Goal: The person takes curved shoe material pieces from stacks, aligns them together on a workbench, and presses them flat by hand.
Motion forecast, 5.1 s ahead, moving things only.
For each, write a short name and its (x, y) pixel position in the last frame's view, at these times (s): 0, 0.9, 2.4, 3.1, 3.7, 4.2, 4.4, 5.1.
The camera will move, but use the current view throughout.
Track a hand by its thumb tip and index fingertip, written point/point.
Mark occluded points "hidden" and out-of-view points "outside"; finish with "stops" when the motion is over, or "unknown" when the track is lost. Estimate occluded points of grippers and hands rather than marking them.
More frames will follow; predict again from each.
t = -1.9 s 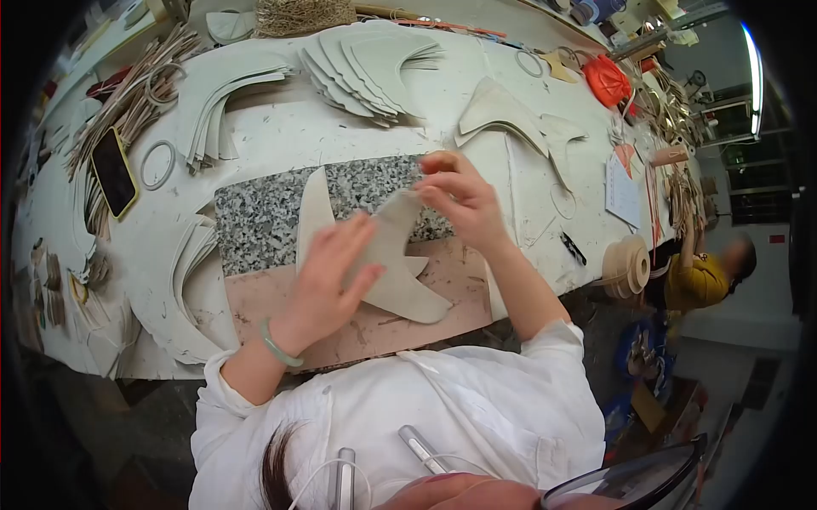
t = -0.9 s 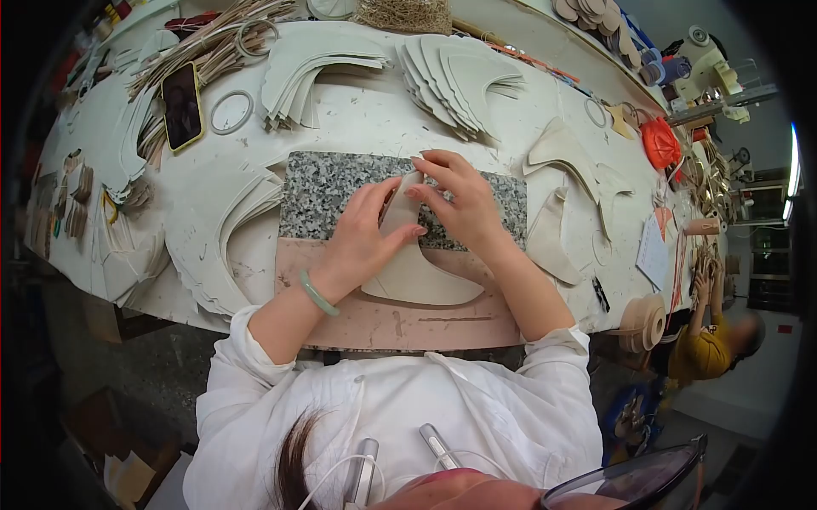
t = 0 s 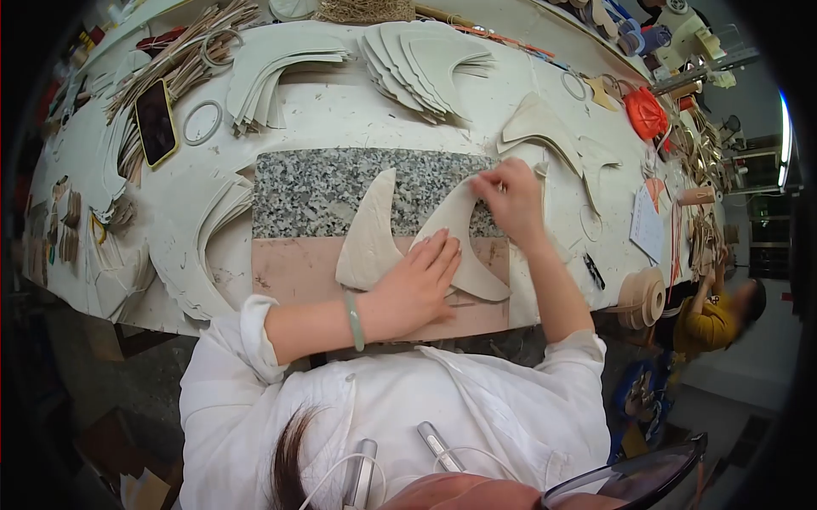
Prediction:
curved beige fabric piece: (453, 242) (446, 239) (490, 265) (531, 209) stops
curved beige fabric piece: (368, 249) (368, 249) (368, 249) (376, 253) (376, 226) (372, 224) (370, 225) (369, 282)
left hand: (456, 300)/(464, 242) (452, 324)/(460, 255) (469, 251)/(476, 257) (385, 287)/(388, 247) (386, 271)/(399, 236) (383, 265)/(403, 237) (385, 262)/(402, 235) (377, 237)/(398, 231)
right hand: (476, 187)/(475, 183) (455, 214)/(459, 217) (513, 232)/(508, 216) (382, 200)/(381, 171) (403, 163)/(405, 157) (392, 168)/(397, 169) (396, 180)/(392, 178) (409, 229)/(398, 217)

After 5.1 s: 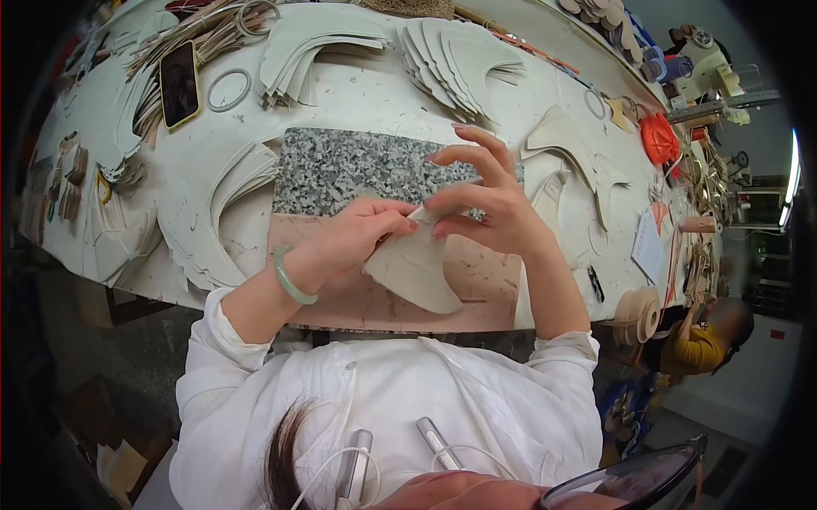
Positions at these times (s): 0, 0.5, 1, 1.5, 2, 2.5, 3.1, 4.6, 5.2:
curved beige fabric piece: (411, 265) (429, 261) (476, 229) (480, 262) (471, 318) (435, 306) (430, 264) (542, 217) (574, 224)
left hand: (408, 224)/(428, 221) (415, 219)/(435, 218) (450, 227)/(457, 195) (437, 281)/(457, 216) (465, 293)/(476, 278) (444, 268)/(451, 255) (414, 316)/(437, 288) (521, 214)/(515, 210) (453, 66)/(427, 49)
right hand: (440, 219)/(433, 207) (490, 280)/(506, 274) (479, 277)/(491, 250) (579, 247)/(585, 236) (564, 315)/(584, 275) (471, 248)/(469, 234) (446, 241)/(447, 243) (555, 240)/(563, 219) (527, 255)/(540, 224)

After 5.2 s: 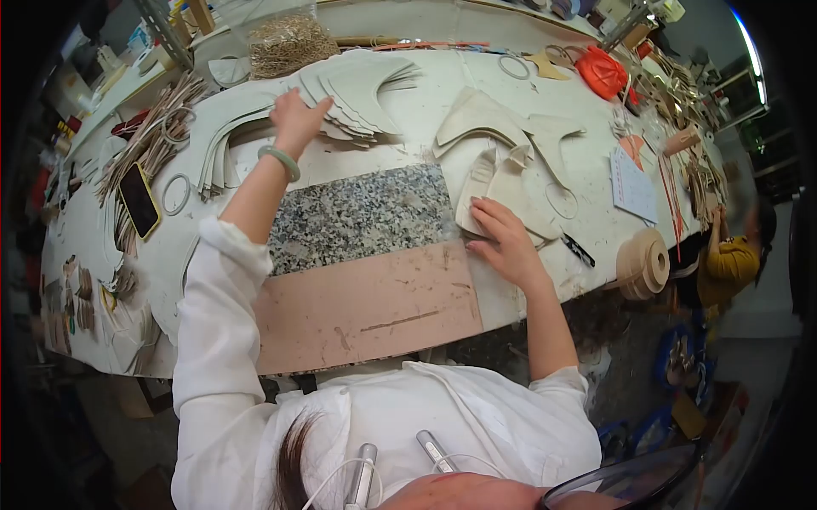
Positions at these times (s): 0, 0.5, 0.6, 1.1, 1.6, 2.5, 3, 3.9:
curved beige fabric piece: (513, 198) (515, 194) (515, 194) (515, 194) (512, 194) (448, 212) (429, 218) (339, 272)
white scalloped shoe piece: hidden hidden hidden (370, 81) (394, 92) (353, 258) stops
stack of white scalloped shoe pieces: (355, 92) (355, 89) (356, 91) (359, 100) (355, 102) (347, 108) stops
left hand: (336, 101)/(313, 96) (323, 70)/(319, 98) (333, 76)/(312, 101) (357, 96)/(333, 81) (370, 72)/(374, 56) (435, 217)/(437, 185) (417, 221)/(418, 209) (330, 272)/(335, 260)
right hand: (472, 250)/(470, 214) (470, 247)/(470, 212) (475, 247)/(470, 214) (536, 224)/(546, 207) (512, 173)/(509, 150) (468, 196)/(473, 189) (532, 223)/(538, 197) (394, 275)/(377, 246)

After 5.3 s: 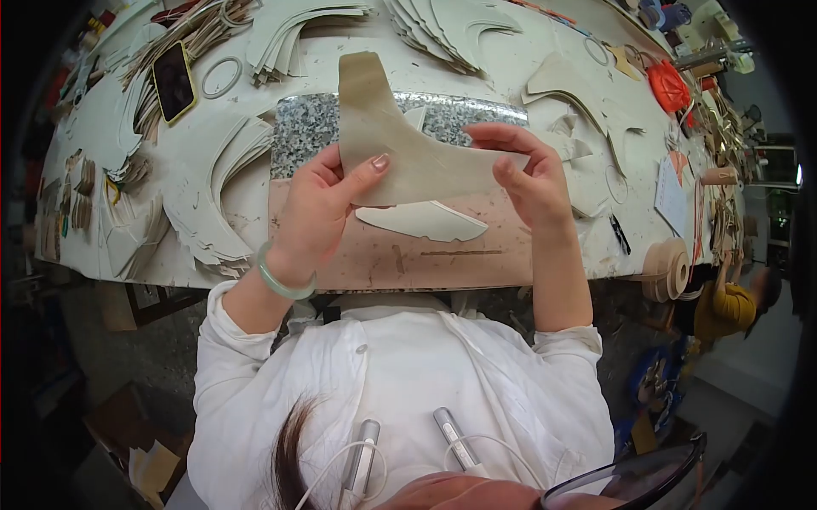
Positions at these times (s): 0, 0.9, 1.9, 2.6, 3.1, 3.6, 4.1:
curved beige fabric piece: (398, 156) (546, 150) (414, 203) (410, 205) (408, 207) (388, 203) (379, 188)
white scalloped shoe piece: (421, 219) (414, 202) (332, 163) (332, 163) (350, 181) (381, 215) (355, 192)
left hand: (377, 167)/(379, 147) (396, 244)/(405, 197) (372, 205)/(369, 179) (372, 204)/(363, 173) (357, 196)/(356, 160) (321, 163)/(322, 144) (415, 247)/(411, 181)
right hand: (484, 161)/(475, 124) (570, 185)/(599, 135) (435, 187)/(437, 156) (430, 192)/(437, 158) (460, 159)/(472, 130) (407, 266)/(384, 216) (411, 263)/(390, 217)

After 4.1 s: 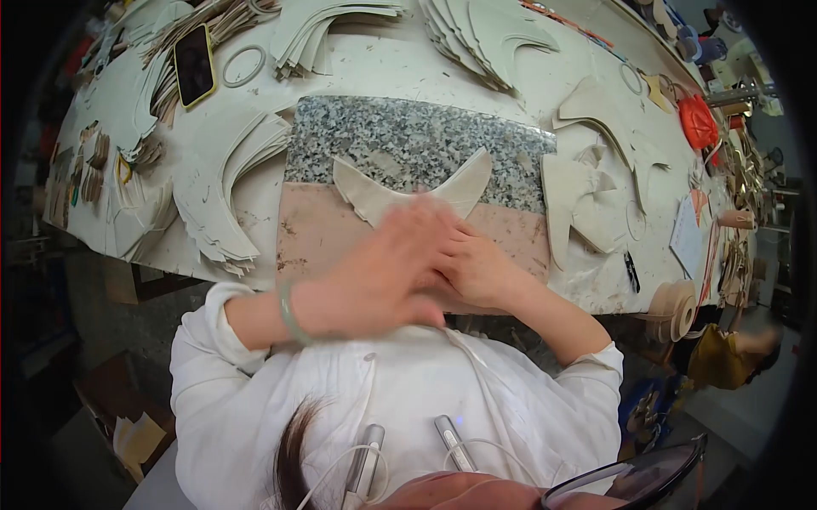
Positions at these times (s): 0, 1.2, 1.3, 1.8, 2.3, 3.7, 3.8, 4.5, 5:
curved beige fabric piece: (564, 189) (564, 189) (564, 189) (564, 189) (564, 189) (564, 189) (564, 189) (571, 191) (531, 188)
curved beige fabric piece: (396, 204) (298, 48) (295, 42) (284, 67) stops
curved beige fabric piece: hidden hidden hidden hidden hidden hidden hidden (569, 212) (526, 204)
white scalloped shoe piece: (370, 210) (288, 54) (288, 47) hidden hidden hidden hidden hidden hidden
stack of white scalloped shoe pieces: (483, 38) (474, 16) (477, 13) (472, 5) (493, 16) (387, 36) (352, 25) (388, 32) (388, 32)
white scalloped shoe piece: hidden hidden hidden hidden hidden outside (404, 51) (411, 97) (430, 245)
white scalloped shoe piece: hidden hidden hidden hidden hidden hidden hidden (445, 91) (422, 91)
left hand: (426, 273)/(430, 205) (255, 64)/(257, 66) (253, 53)/(253, 51) (422, 10)/(419, 32) outside (356, 24)/(332, 12) (339, 36)/(313, 20) (402, 125)/(420, 111) (445, 267)/(453, 245)
right hand: (420, 284)/(404, 235) (434, 53)/(475, 15) (438, 53)/(470, 13) (474, 48)/(487, 8) (530, 72)/(519, 30) (504, 9)/outside (468, 40)/(454, 34) (572, 211)/(583, 206) (556, 230)/(565, 211)

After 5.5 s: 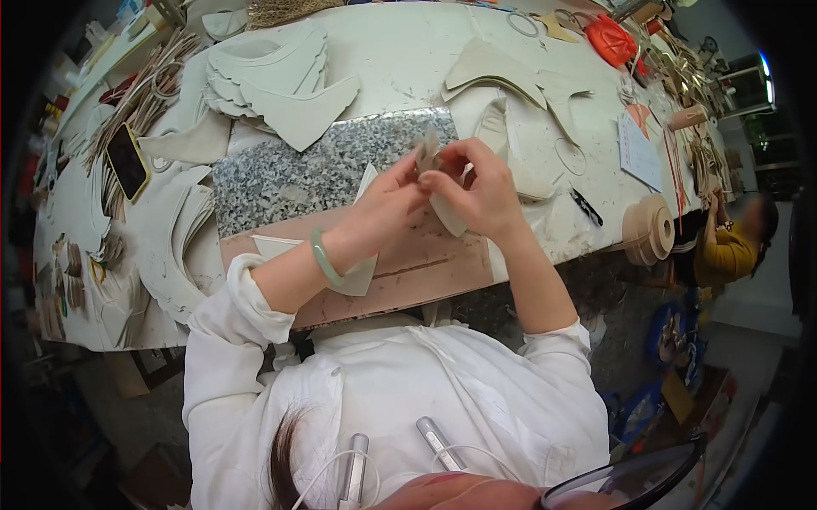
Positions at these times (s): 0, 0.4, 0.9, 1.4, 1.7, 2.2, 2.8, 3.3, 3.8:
curved beige fabric piece: (440, 198) (451, 201) (651, 229) (340, 208) (339, 248) (344, 253) (346, 253) (348, 253) (330, 254)
curved beige fabric piece: (449, 217) (464, 221) (470, 172) (426, 191) stops
white scalloped shoe piece: (351, 274) (351, 274) (351, 274) (351, 274) (351, 274) (351, 274) (351, 274) (351, 274) (331, 266)
left hand: (428, 193)/(441, 172) (427, 194)/(449, 177) (437, 148)/(435, 126) (337, 228)/(343, 216) (309, 266)/(310, 257) (316, 273)/(298, 236) (319, 273)/(297, 233) (314, 269)/(287, 228) (268, 248)/(250, 225)
right hand: (434, 180)/(437, 165) (437, 179)/(439, 171) (683, 243)/(682, 221) (433, 209)/(425, 207) (369, 235)/(372, 228) (367, 240)/(365, 215) (366, 241)/(368, 214) (375, 227)/(375, 196) (361, 315)/(327, 276)

